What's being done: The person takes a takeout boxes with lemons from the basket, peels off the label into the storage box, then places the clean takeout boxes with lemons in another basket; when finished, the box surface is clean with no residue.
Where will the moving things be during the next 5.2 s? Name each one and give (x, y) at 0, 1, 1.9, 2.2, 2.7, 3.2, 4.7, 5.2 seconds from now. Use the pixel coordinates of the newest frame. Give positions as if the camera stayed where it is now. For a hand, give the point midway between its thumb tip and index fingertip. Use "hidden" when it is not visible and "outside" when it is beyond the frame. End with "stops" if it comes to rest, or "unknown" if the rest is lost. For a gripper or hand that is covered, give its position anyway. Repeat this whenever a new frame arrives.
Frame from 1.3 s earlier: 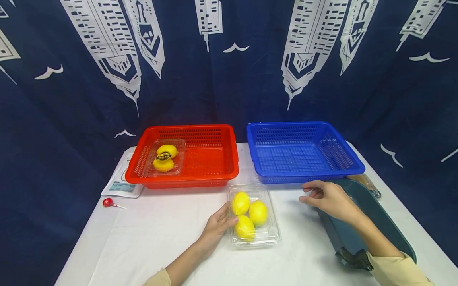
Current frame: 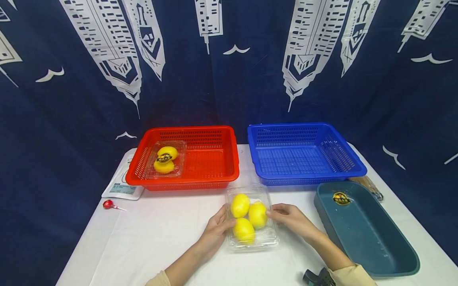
clear plastic box with three lemons: (252, 218) (252, 218) (252, 218) (253, 218) (253, 218) (253, 218) (255, 220) (260, 225)
left hand: (237, 212) (237, 211) (237, 202) (245, 195) (263, 173) (270, 163) stops
right hand: (274, 211) (269, 213) (270, 212) (269, 213) (270, 213) (270, 214) (271, 218) (277, 221)

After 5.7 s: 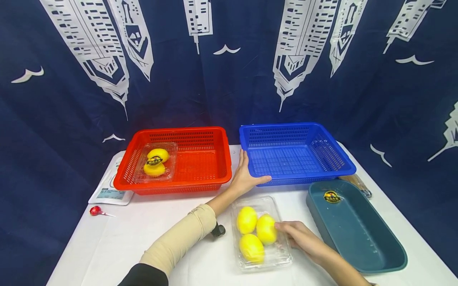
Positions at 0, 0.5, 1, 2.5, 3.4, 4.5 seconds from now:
clear plastic box with three lemons: (260, 233) (270, 234) (283, 219) (304, 151) (308, 146) (311, 152)
right hand: (278, 227) (288, 225) (301, 208) (323, 139) (323, 142) (325, 147)

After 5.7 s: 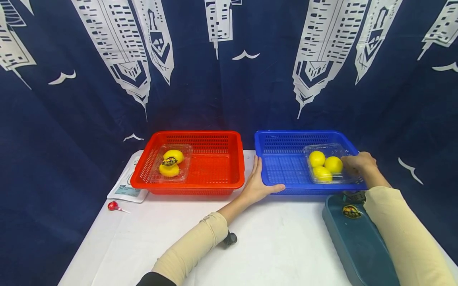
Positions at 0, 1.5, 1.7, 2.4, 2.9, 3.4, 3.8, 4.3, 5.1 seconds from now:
right hand: (356, 163) (351, 158) (352, 157) (350, 157) (346, 156) (329, 157) (312, 157) (296, 159) (274, 164)

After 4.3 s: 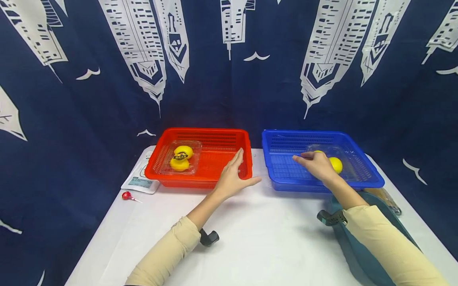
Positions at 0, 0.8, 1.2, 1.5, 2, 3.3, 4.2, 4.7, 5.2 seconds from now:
left hand: (256, 162) (186, 158) (160, 157) (160, 162) (163, 164) unknown
right hand: (302, 156) (282, 160) (275, 163) (271, 164) (264, 164) (228, 147) (216, 144) (207, 150) (200, 156)

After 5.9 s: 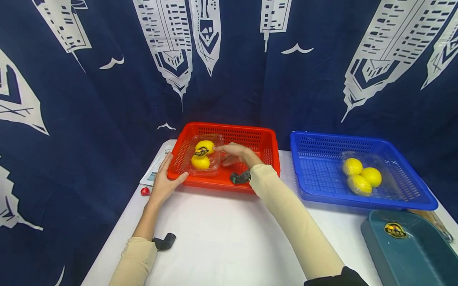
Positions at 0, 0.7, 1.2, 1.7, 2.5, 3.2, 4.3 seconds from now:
labeled clear plastic box with two lemons: (205, 154) (204, 156) (204, 153) (207, 151) (224, 146) (237, 151) (268, 166)
right hand: (220, 151) (220, 150) (220, 148) (225, 143) (243, 138) (260, 144) (297, 161)

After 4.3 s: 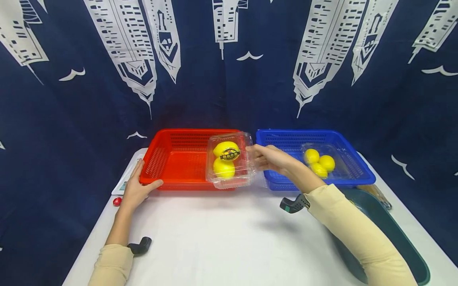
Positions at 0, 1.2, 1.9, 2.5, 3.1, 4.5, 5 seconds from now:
labeled clear plastic box with two lemons: (230, 160) (251, 188) (259, 210) (258, 220) stops
left hand: (156, 168) (156, 169) (156, 169) (156, 170) (155, 170) (169, 192) (208, 202)
right hand: (257, 154) (274, 185) (281, 207) (280, 219) (282, 219) stops

